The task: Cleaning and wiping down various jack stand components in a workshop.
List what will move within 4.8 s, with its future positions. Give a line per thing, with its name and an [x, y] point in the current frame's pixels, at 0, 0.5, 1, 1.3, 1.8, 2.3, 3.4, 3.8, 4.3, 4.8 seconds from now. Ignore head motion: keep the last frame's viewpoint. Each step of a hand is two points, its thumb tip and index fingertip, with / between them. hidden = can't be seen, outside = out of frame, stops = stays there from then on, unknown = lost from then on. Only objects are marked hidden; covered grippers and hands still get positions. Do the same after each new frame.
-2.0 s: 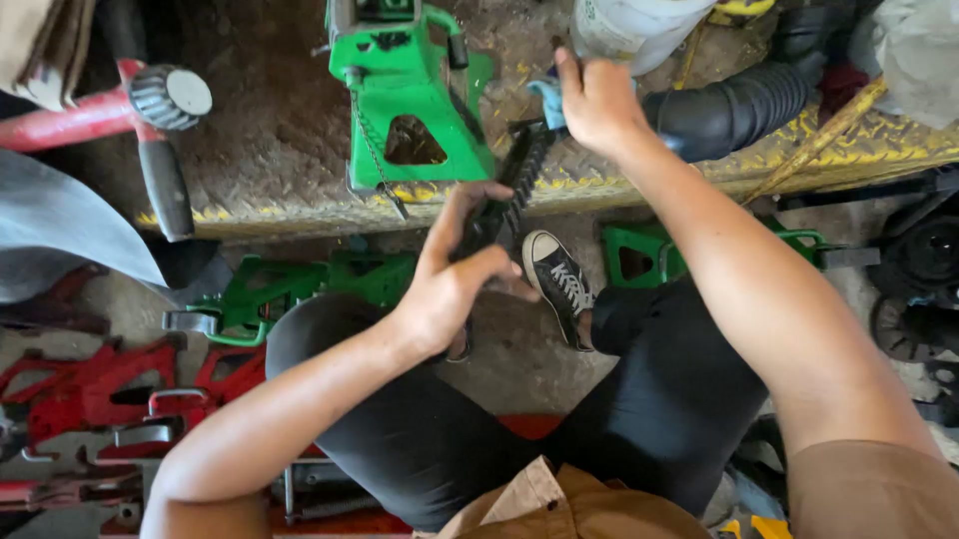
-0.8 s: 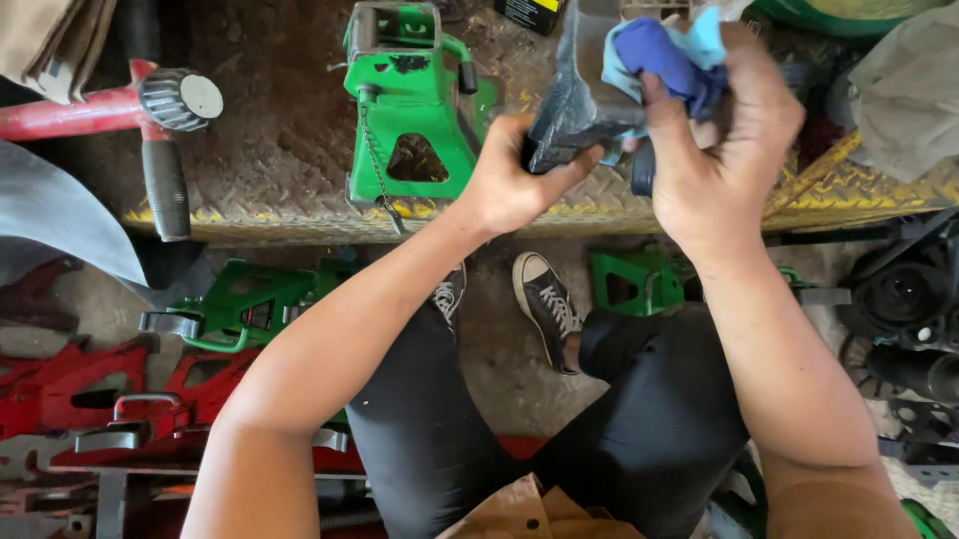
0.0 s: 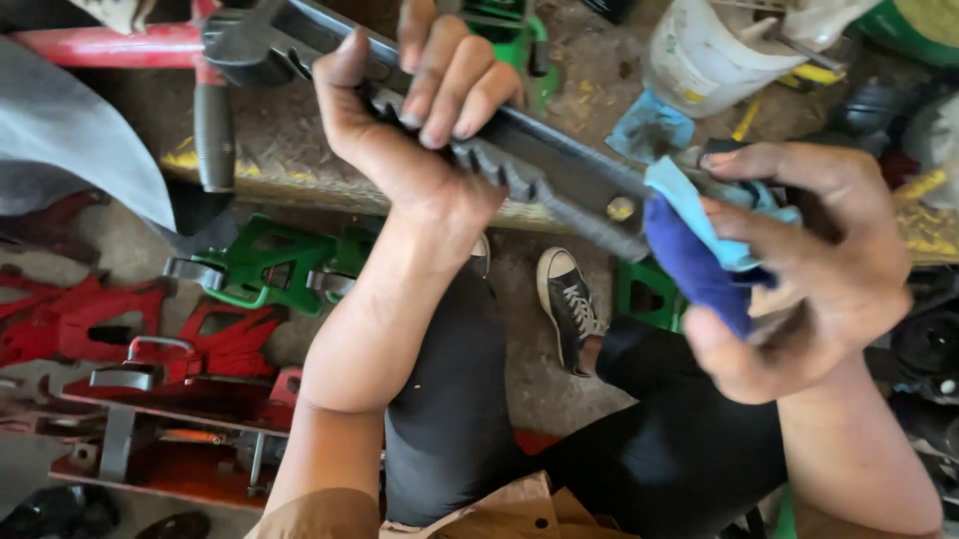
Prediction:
black toothed ratchet bar: [450, 132] [391, 116] [409, 107] [486, 78] [650, 157] [613, 155] [657, 218] stops
light blue and purple rag bundle: [712, 240] [643, 201] [717, 130] [730, 111] [815, 56] [797, 78] [741, 82] [719, 57] [657, 21] [640, 37]
left hand: [345, 42]/[396, 69] [364, 54]/[416, 94] [364, 37]/[410, 75] [536, 99]/[521, 97] [669, 143]/[633, 150] [621, 136]/[596, 131] [705, 88]/[697, 78] [683, 129]/[683, 115] [573, 54]/[550, 58] [620, 79]/[614, 18]
right hand: [695, 294]/[717, 200] [624, 238]/[614, 215] [811, 67]/[788, 72] [773, 131]/[797, 86] [837, 65]/[873, 31] [817, 81]/[845, 47] [769, 81]/[798, 76] [730, 44]/[767, 14] [722, 28]/[746, 42] [639, 78]/[661, 69]

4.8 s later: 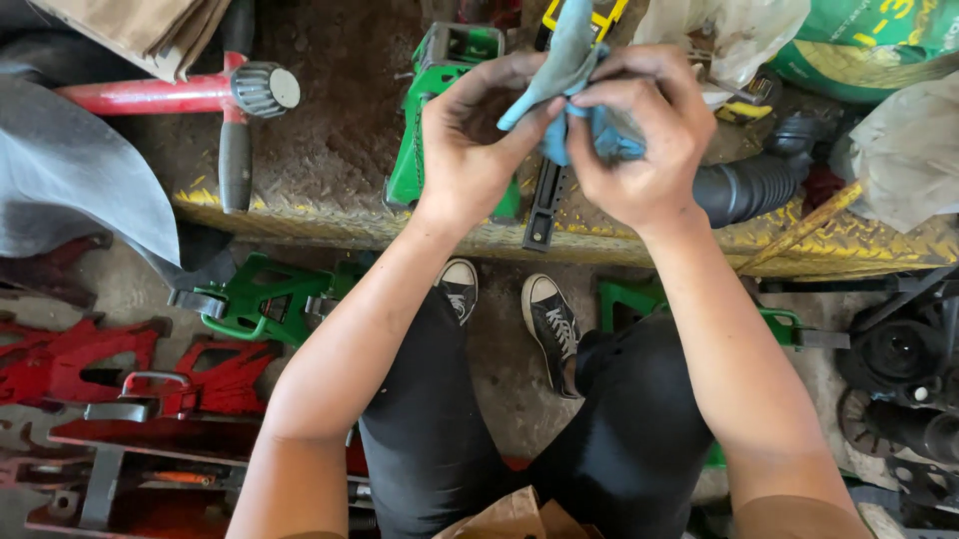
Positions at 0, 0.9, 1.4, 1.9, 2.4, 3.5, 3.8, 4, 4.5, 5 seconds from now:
light blue and purple rag bundle: [569, 75] [543, 101] [560, 106] [591, 103] [579, 120] [530, 106] [558, 141] [553, 132] [588, 172] [578, 144]
left hand: [557, 110]/[547, 60] [500, 87]/[519, 42] [540, 111]/[558, 69] [560, 116]/[573, 103] [563, 191]/[588, 137] [520, 106]/[537, 88] [548, 159]/[567, 96] [552, 132]/[554, 101] [566, 182]/[577, 177] [565, 168]/[583, 112]
right hand: [573, 108]/[587, 99] [560, 176]/[572, 152] [591, 111]/[600, 103] [650, 81]/[634, 72] [586, 99]/[611, 97] [560, 133]/[561, 116] [592, 130]/[586, 122] [547, 181]/[573, 103] [561, 176]/[586, 166] [603, 113]/[568, 156]

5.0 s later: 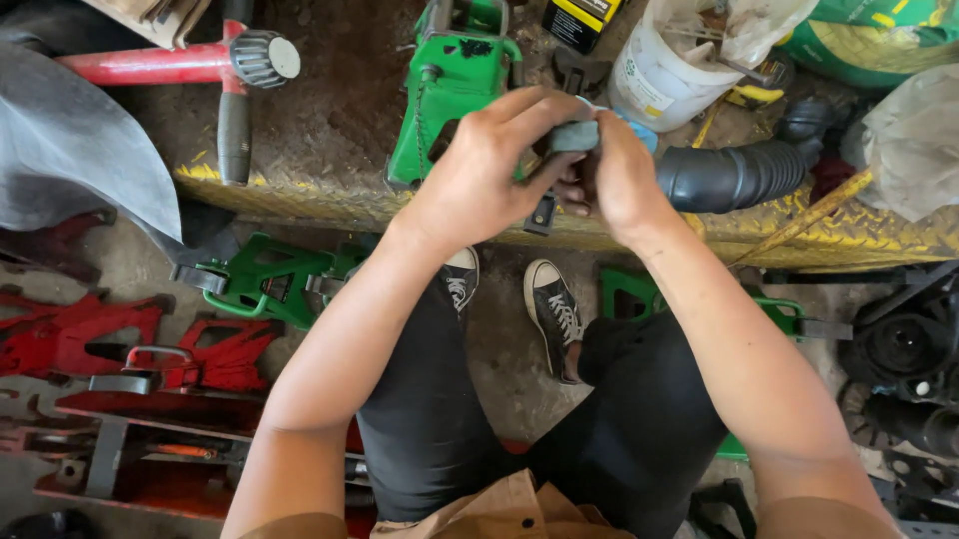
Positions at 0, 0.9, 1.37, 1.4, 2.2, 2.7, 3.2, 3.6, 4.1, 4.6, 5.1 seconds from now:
light blue and purple rag bundle: [581, 135] [549, 51] [535, 65] [535, 67] [548, 69] [527, 72] [520, 48] [443, 42] [475, 57] [448, 96] [448, 169]
green jack stand base: [454, 87] [480, 93] [485, 97] [486, 98] [493, 96] [462, 98] [460, 112] [440, 115] [430, 108] [435, 99] [452, 101]
left hand: [568, 158]/[586, 100] [497, 16]/[475, 1] [486, 17]/[462, 6] [485, 17]/[462, 5] [462, 11]/[462, 7] [468, 44]/outside [458, 10]/outside [396, 5]/outside [402, 15]/outside [394, 17]/outside [443, 46]/[387, 3]
right hand: [607, 105]/[571, 148] [553, 17]/[548, 70] [520, 36]/[516, 74] [520, 38]/[514, 72] [538, 45]/[538, 84] [510, 55]/[517, 92] [509, 20]/[510, 56] [420, 13]/[439, 28] [452, 15]/[472, 46] [428, 73]/[446, 86] [437, 161]/[449, 151]

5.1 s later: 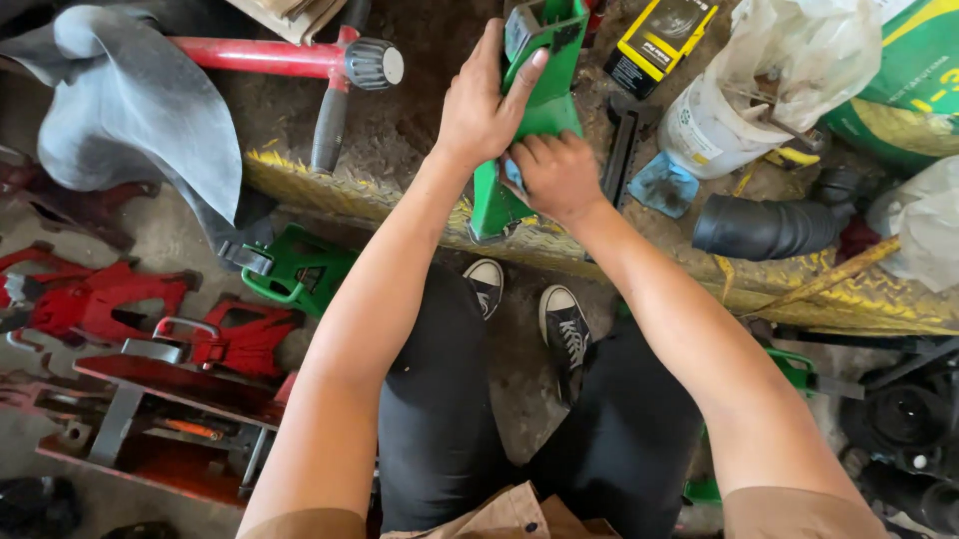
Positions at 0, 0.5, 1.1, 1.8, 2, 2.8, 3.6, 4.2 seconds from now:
light blue and purple rag bundle: [514, 174] [497, 213] [571, 161] [530, 193] [498, 212] [567, 117] [537, 135] [505, 191]
green jack stand base: [536, 112] [531, 118] [535, 126] [539, 113] [536, 116] [539, 88] stops
metal locking pin on chain: hidden hidden hidden hidden hidden [487, 172] [519, 217] [477, 249]
left hand: [539, 62]/[491, 18] [539, 68]/[500, 9] [551, 66]/[516, 22] [545, 62]/[520, 23] [537, 69]/[508, 22] [494, 148]/[487, 147] [524, 192]/[533, 193] [518, 235]/[523, 217]
right hand: [505, 165]/[519, 157] [502, 205]/[506, 201] [558, 157]/[570, 153] [521, 188]/[533, 198] [489, 210]/[507, 216] [559, 99]/[552, 126] [540, 113]/[528, 141] [490, 175]/[501, 201]

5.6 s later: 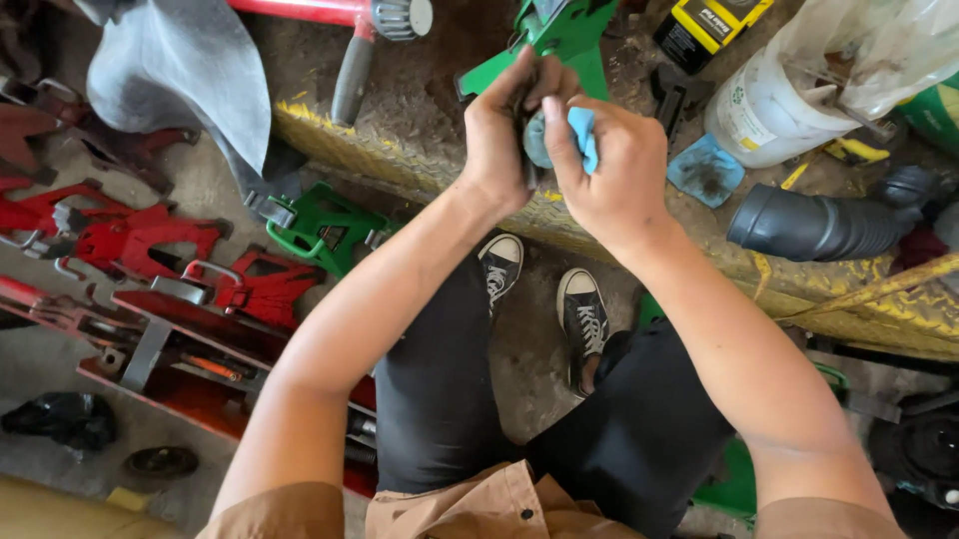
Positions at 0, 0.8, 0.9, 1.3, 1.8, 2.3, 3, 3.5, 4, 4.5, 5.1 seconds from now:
light blue and purple rag bundle: [560, 138] [565, 139] [567, 174] [579, 132] [572, 118] [585, 105] [622, 96] [615, 29] outside outside [656, 12]
metal locking pin on chain: [529, 157] [542, 164] [530, 139] [516, 127] [522, 114] [549, 102] [474, 84] [485, 63] [492, 84] [485, 87] [504, 131]
left hand: [524, 51]/[530, 110] [534, 28]/[547, 99] [513, 31]/[517, 99] [447, 32]/[487, 86] [461, 53]/[512, 86] [540, 89]/[564, 79] [485, 81]/[479, 51] [502, 62]/[506, 61] [506, 78]/[510, 69] [499, 84]/[504, 77] [519, 103]/[522, 105]
right hand: [547, 105]/[563, 137] [558, 107]/[569, 122] [549, 152]/[572, 177] [566, 102]/[580, 146] [557, 103]/[577, 110] [572, 91]/[595, 88] [607, 76]/[625, 102] [633, 12]/[602, 28] outside outside outside/[645, 23]

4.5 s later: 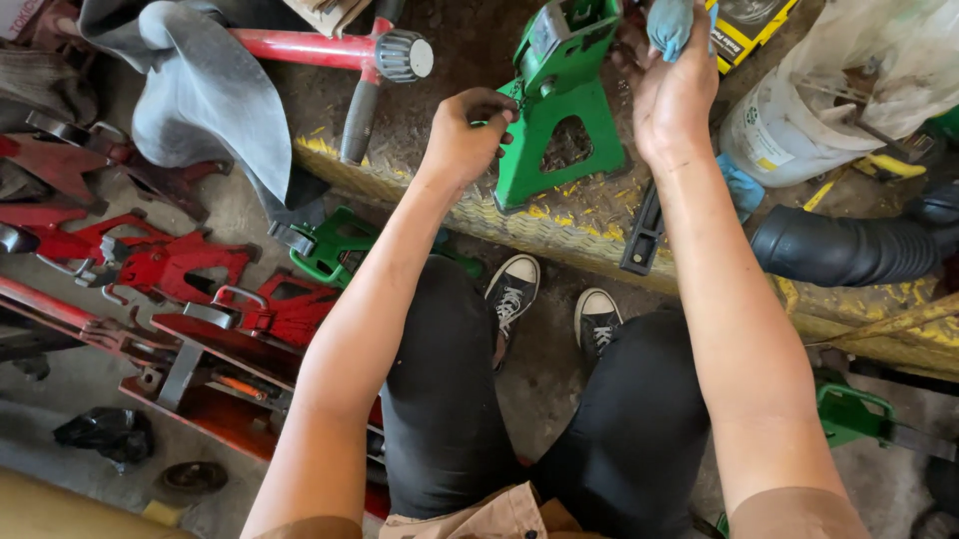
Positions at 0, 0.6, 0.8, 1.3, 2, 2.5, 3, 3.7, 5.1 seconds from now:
light blue and purple rag bundle: [674, 24] [664, 40] [561, 120] [548, 130] [621, 99] [579, 100] [560, 105] [577, 108] [587, 145]
metal locking pin on chain: [494, 117] [511, 160] [515, 158] [524, 142] [537, 189] [518, 179] [515, 164] [537, 119] [546, 151]
left hand: [507, 114]/[513, 107] [526, 133]/[530, 135] [524, 120]/[529, 130] [530, 108]/[533, 112] [544, 211]/[548, 186] [527, 210]/[529, 186] [530, 199]/[527, 185] [539, 127]/[542, 105] [544, 126]/[565, 129]
right hand: [704, 8]/[662, 12] [679, 11]/[654, 50] [543, 84]/[568, 96] [535, 116]/[553, 121] [615, 72]/[622, 106] [588, 75]/[583, 83] [563, 66]/[563, 89] [576, 78]/[586, 94] [573, 124]/[590, 126]

